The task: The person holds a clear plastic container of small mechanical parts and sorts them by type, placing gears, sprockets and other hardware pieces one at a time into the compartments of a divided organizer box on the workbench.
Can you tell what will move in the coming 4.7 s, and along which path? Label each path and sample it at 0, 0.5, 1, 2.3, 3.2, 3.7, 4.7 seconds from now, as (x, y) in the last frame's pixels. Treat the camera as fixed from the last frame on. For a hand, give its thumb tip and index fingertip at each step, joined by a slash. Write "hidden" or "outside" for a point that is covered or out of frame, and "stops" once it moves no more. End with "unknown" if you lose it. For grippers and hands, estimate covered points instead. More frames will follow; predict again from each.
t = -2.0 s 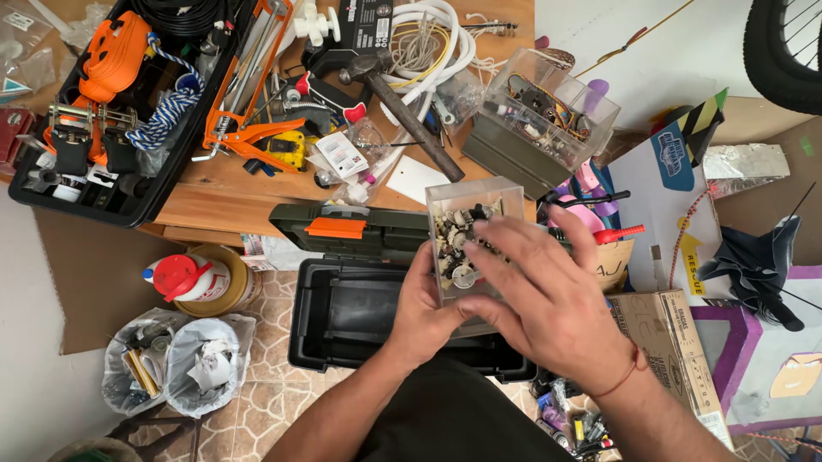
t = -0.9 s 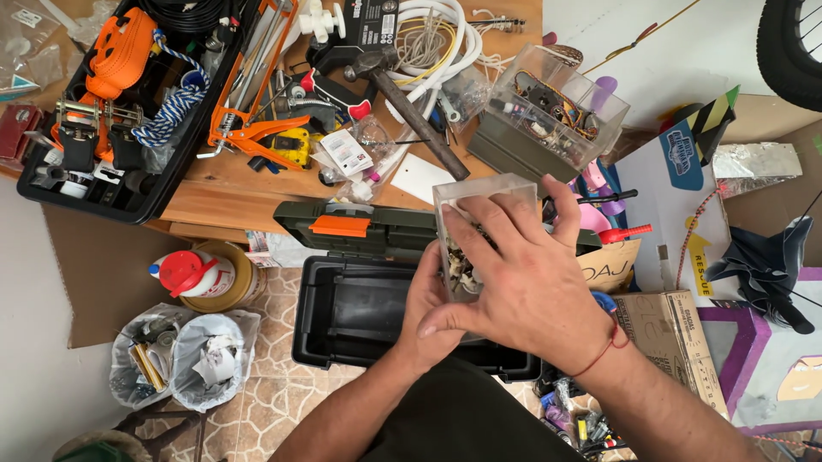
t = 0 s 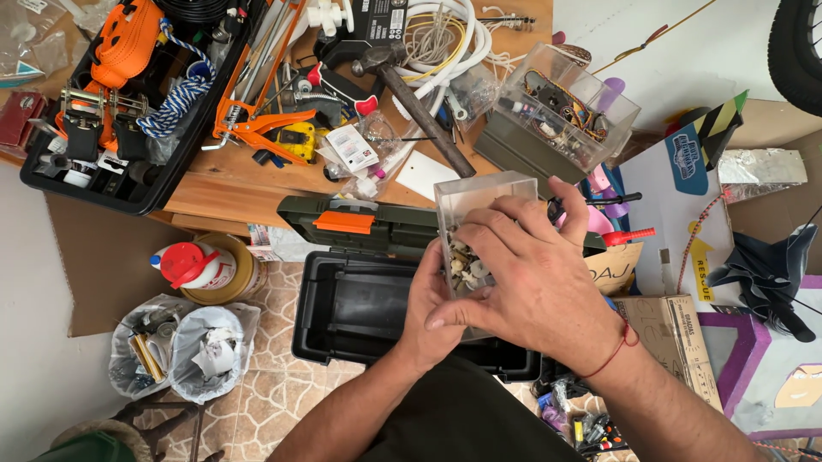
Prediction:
right hand: (427, 322)/(465, 236) (422, 333)/(448, 235) (429, 336)/(452, 223) (458, 312)/(484, 201) (433, 323)/(464, 233) (431, 324)/(454, 234) (435, 328)/(450, 249)

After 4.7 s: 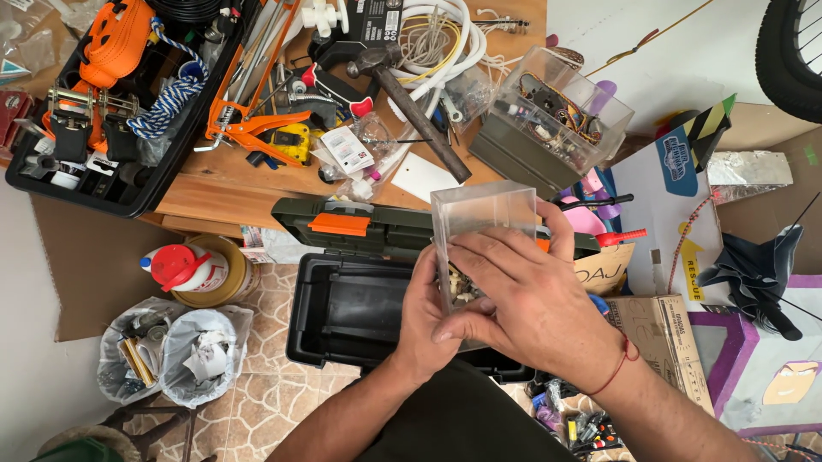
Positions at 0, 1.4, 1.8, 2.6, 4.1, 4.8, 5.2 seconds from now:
clear plastic container of small parts: (478, 257) (503, 272) (503, 270) (503, 268) (510, 274) stops
clear plastic divider: hidden hidden (567, 275) (505, 264) (507, 261) (499, 267) (509, 256)
left hand: (491, 297)/(465, 241) (504, 317)/(483, 248) (503, 310)/(483, 249) (503, 308)/(482, 250) (511, 321)/(488, 252) (518, 323)/(489, 256) (519, 318)/(491, 255)
right hand: (432, 333)/(446, 253) (539, 251)/(534, 245) (648, 278)/(627, 276) (582, 258)/(547, 261) (573, 292)/(599, 239) (517, 284)/(511, 236) (506, 275)/(516, 239)

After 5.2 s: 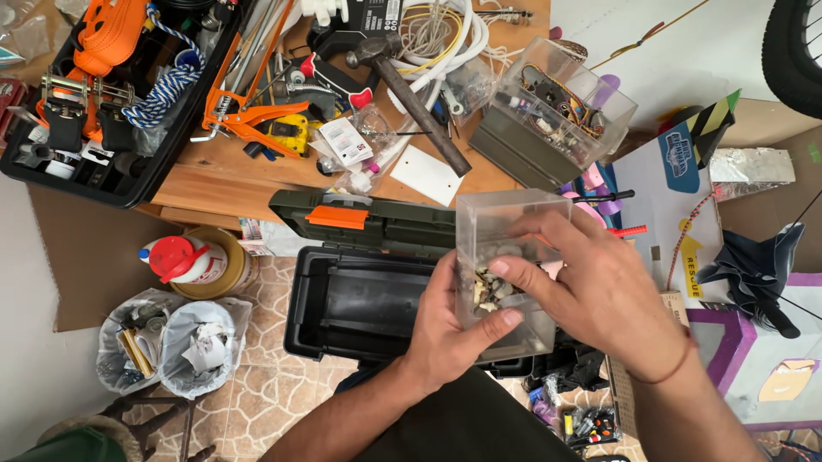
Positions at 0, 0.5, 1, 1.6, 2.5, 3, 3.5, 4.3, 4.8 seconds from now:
clear plastic container of small parts: (506, 275) (497, 276) (485, 278) (472, 275) (478, 268) (485, 279) (491, 296) (504, 301) (502, 293)
clear plastic divider: (503, 252) (493, 252) (478, 250) (466, 249) (459, 256) (462, 273) (474, 290) (484, 294) (480, 286)
left hand: (513, 314)/(487, 251) (506, 308)/(475, 252) (486, 288)/(466, 250) (471, 277)/(451, 259) (371, 240)/(426, 228) (426, 272)/(445, 244) (446, 288)/(456, 266) (454, 288)/(462, 261) (449, 274)/(456, 258)
right hand: (501, 271)/(511, 235) (526, 248)/(550, 206) (513, 250)/(514, 207) (478, 286)/(496, 220) (532, 256)/(517, 240) (529, 255)/(511, 234) (511, 290)/(504, 288) (613, 111)/(581, 96) (567, 105)/(527, 84)

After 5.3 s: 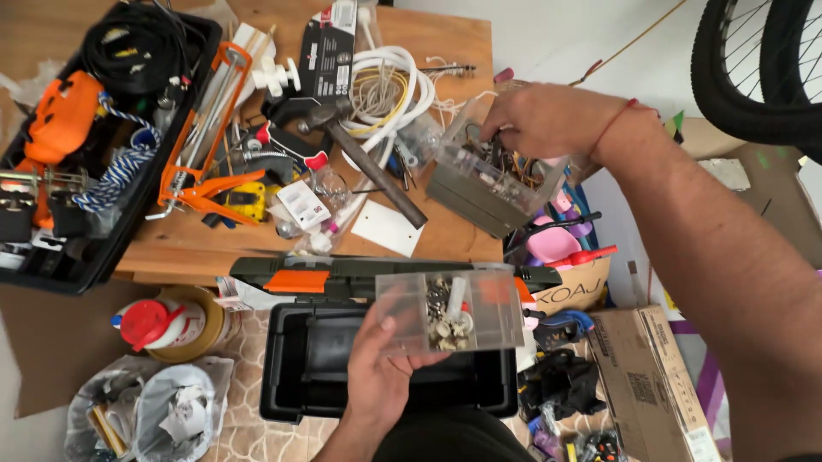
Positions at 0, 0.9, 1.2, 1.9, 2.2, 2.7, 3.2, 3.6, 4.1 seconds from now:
clear plastic container of small parts: (450, 311) (424, 297) (419, 303) (414, 317) (414, 328) (419, 310) stops
clear plastic divider: (426, 312) (404, 303) (403, 307) (392, 324) (393, 330) (398, 314) stops
black sprocket disc: (487, 174) (497, 230) (458, 278) (453, 305) (454, 314) (460, 300) stops
left hand: (395, 322)/(406, 286) (387, 333)/(378, 286) (388, 338)/(380, 296) (368, 353)/(370, 301) (367, 361)/(369, 305) (374, 341)/(374, 295) (382, 334)/(383, 290) (379, 337)/(383, 286) (377, 338)/(379, 292)
right hand: (509, 134)/(482, 141) (515, 225)/(511, 207) (469, 270)/(471, 259) (557, 192)/(550, 178) (545, 177)/(505, 156) (512, 162)/(511, 165) (518, 130)/(508, 128) (550, 144)/(513, 159) (552, 154)/(542, 172)

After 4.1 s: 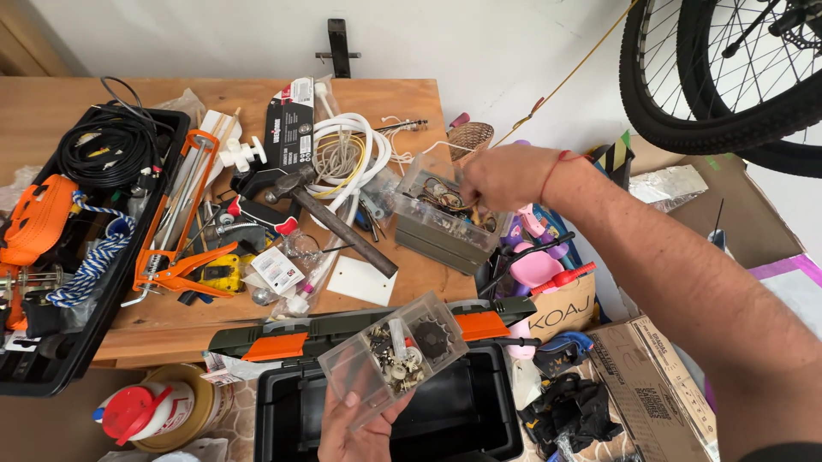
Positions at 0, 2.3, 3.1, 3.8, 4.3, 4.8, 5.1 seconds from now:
clear plastic container of small parts: (394, 354) (393, 345) (385, 347) (377, 361) (384, 333) (395, 305) (388, 313)
clear plastic divider: (375, 361) (372, 353) (365, 354) (359, 366) (364, 338) (374, 308) (369, 317)
orange wire bundle with yellow part: (455, 200) (444, 177) (402, 312) (401, 339) (420, 315) (434, 292) (424, 301)
left hand: (354, 393)/(355, 345) (354, 384)/(350, 342) (344, 391)/(342, 341) (339, 399)/(345, 349) (341, 366)/(343, 322) (340, 317)/(355, 287) (336, 327)/(345, 296)
right hand: (497, 193)/(492, 210) (488, 68)/(479, 71) (414, 290)/(402, 259) (418, 354)/(407, 339) (517, 208)/(513, 183) (483, 243)/(497, 183) (481, 246)/(496, 209)

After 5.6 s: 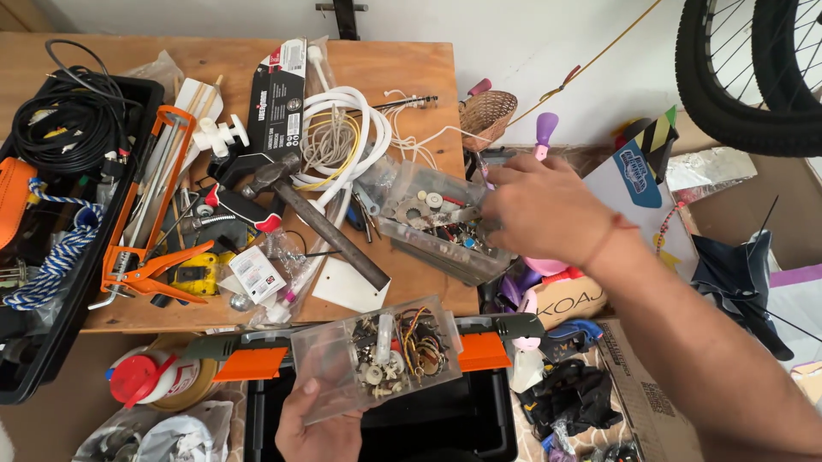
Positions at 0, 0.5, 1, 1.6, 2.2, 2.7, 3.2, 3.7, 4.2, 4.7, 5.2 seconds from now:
clear plastic divider: (353, 361) (348, 362) (346, 363) (346, 358) (346, 361) (345, 360) (343, 358) (341, 358) (340, 361) (341, 363) (337, 367)
orange wire bundle with yellow part: (421, 343) (416, 344) (414, 344) (413, 339) (413, 341) (411, 340) (409, 338) (406, 338) (407, 341) stops
right hand: (495, 239)/(498, 224) (486, 239)/(475, 213) (468, 218)/(464, 213) (490, 241)/(476, 225) (492, 242)/(475, 215) (491, 241)/(486, 227) (494, 242)/(485, 223) (493, 211)/(510, 194) (461, 220)/(476, 221) (447, 220)/(488, 214) (481, 211)/(494, 220)

